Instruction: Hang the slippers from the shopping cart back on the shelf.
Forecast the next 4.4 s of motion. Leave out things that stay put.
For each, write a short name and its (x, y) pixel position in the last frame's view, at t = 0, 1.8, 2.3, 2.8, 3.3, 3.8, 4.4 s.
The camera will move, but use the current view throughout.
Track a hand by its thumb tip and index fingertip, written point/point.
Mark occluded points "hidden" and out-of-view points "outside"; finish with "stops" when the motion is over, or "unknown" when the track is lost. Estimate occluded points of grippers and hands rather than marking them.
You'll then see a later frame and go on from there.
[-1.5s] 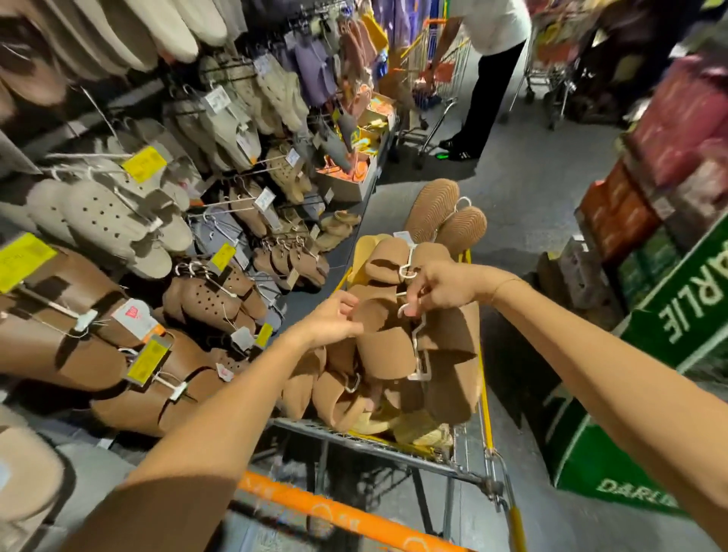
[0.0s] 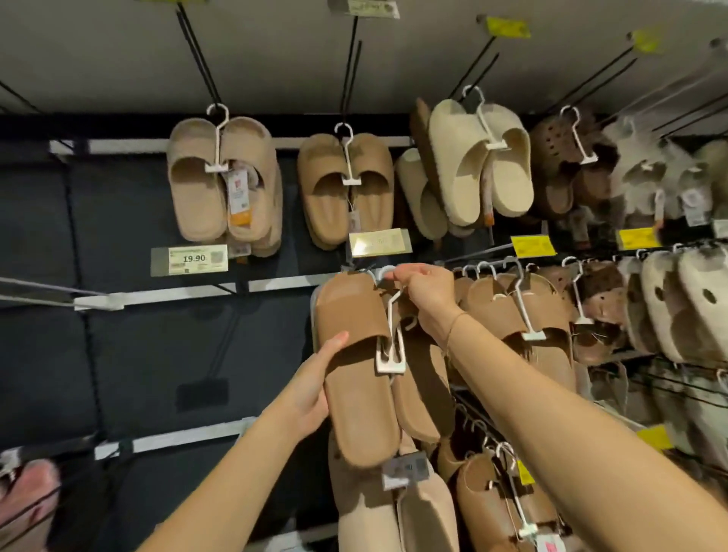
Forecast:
tan slipper pair with wide straps: (381, 364) (385, 342) stops
tan slipper pair with barcode tag: outside outside outside outside outside outside (294, 497)
left hand: (353, 336)/(355, 343) outside outside outside outside (444, 520)/(456, 519) (308, 350)/(320, 335)
right hand: (391, 272)/(389, 271) outside outside outside outside outside (330, 435)/(375, 397)

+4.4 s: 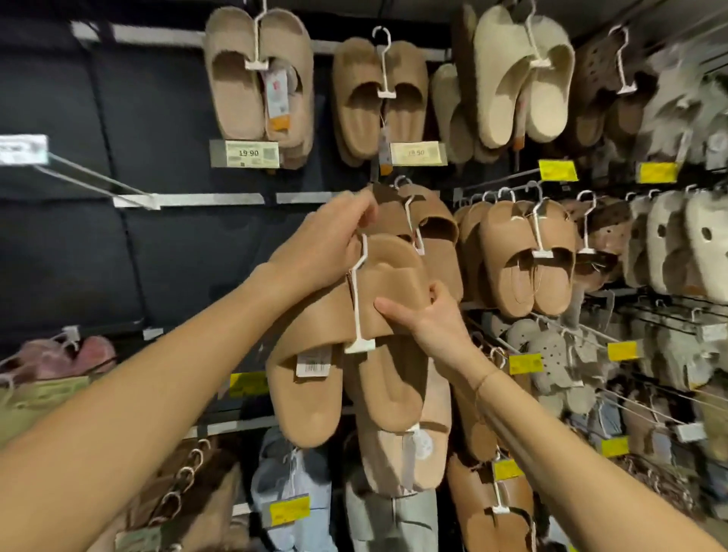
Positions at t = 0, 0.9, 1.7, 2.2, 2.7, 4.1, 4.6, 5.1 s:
tan slipper pair with barcode tag: (350, 341) (245, 245) (269, 253) (260, 251) stops
left hand: (365, 233)/(375, 221) (217, 210)/(190, 207) (249, 239)/(226, 219) (252, 291)/(252, 302) (351, 371)/(346, 375) outside outside (671, 519)/(627, 488)
right hand: (378, 302)/(410, 283) (270, 212)/(304, 206) (280, 226)/(318, 226) (276, 302)/(288, 301) (360, 385)/(367, 374) outside outside (671, 469)/(683, 478)

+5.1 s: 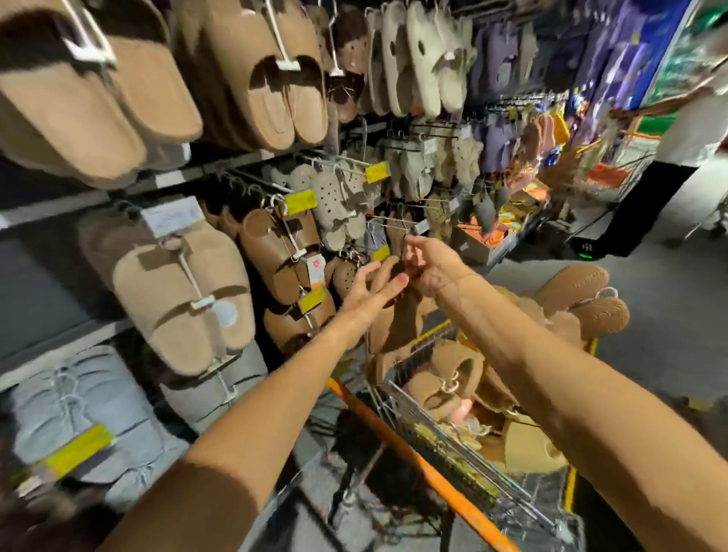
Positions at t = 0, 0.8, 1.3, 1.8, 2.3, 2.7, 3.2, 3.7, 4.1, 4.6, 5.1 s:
brown slipper pair with orange tag: (398, 313) (51, 373) outside outside outside outside outside stops
brown slipper pair with ribbed soles: (582, 302) (582, 302) (582, 302) (582, 302) (582, 302) (582, 302) (582, 302) (582, 302) (582, 302) (587, 287) (571, 301)
left hand: (407, 275)/(384, 270) (63, 247)/(73, 236) outside outside outside outside outside (213, 335)/(211, 341) (426, 360)/(410, 365) (512, 342)/(508, 349) (537, 330)/(538, 329)
right hand: (407, 243)/(413, 245) (66, 239)/(60, 241) outside outside outside outside outside (224, 325)/(246, 327) (464, 359)/(477, 367) (600, 299)/(606, 303) (597, 297)/(603, 296)

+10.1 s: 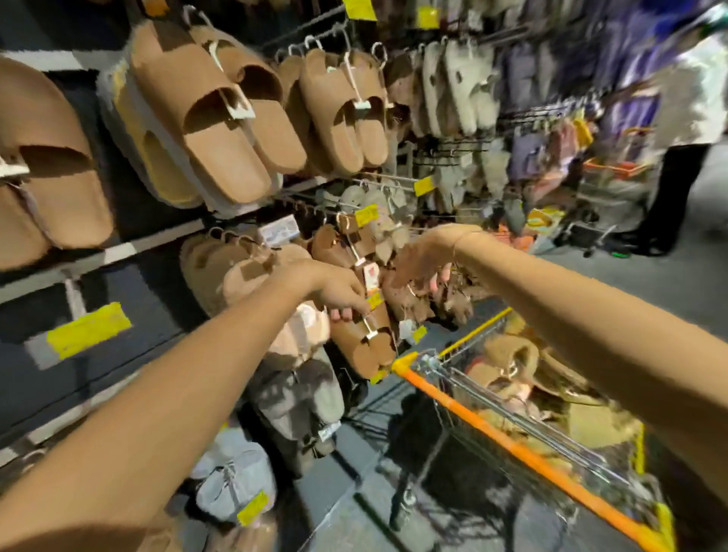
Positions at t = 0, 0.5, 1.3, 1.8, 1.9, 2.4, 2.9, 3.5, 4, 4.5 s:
tan slipper pair with round sticker: hidden (603, 351) (594, 349) (529, 290) (495, 284) (323, 316) (159, 364) (66, 246) (13, 152) (15, 148)
left hand: (367, 310)/(354, 317) (533, 343)/(517, 348) (593, 381)/(561, 382) (506, 312)/(490, 294) (479, 299)/(462, 281) (290, 294)/(277, 275) (73, 324)/(70, 289) outside outside outside
right hand: (388, 279)/(404, 281) (582, 333)/(598, 335) (594, 341)/(602, 346) (519, 262)/(519, 262) (482, 252)/(481, 252) (287, 238)/(263, 243) (60, 227)/(26, 241) (54, 138)/(104, 88) (1, 61)/(37, 28) (8, 55)/(33, 33)

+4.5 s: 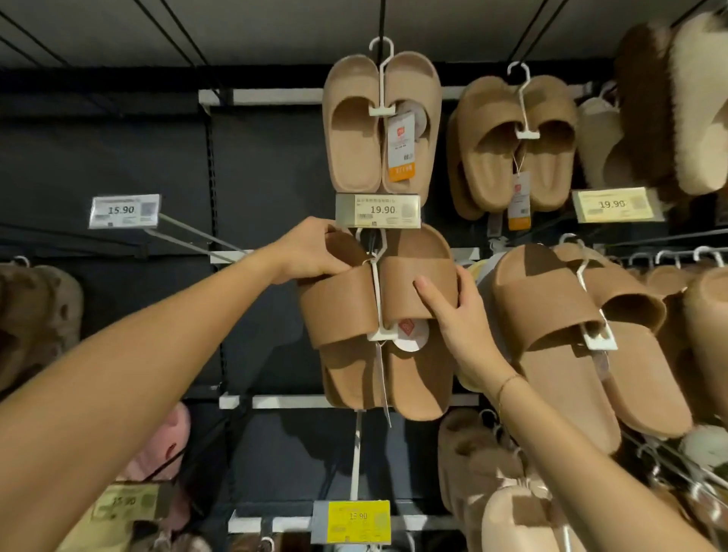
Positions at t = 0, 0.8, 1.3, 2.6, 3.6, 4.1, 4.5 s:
tan slipper pair with contoured footbed: hidden hidden hidden hidden outside outside (379, 485)
left hand: (351, 274)/(360, 246) (348, 410)/(333, 421) outside unknown
right hand: (417, 283)/(436, 261) (393, 446)/(417, 458) outside unknown

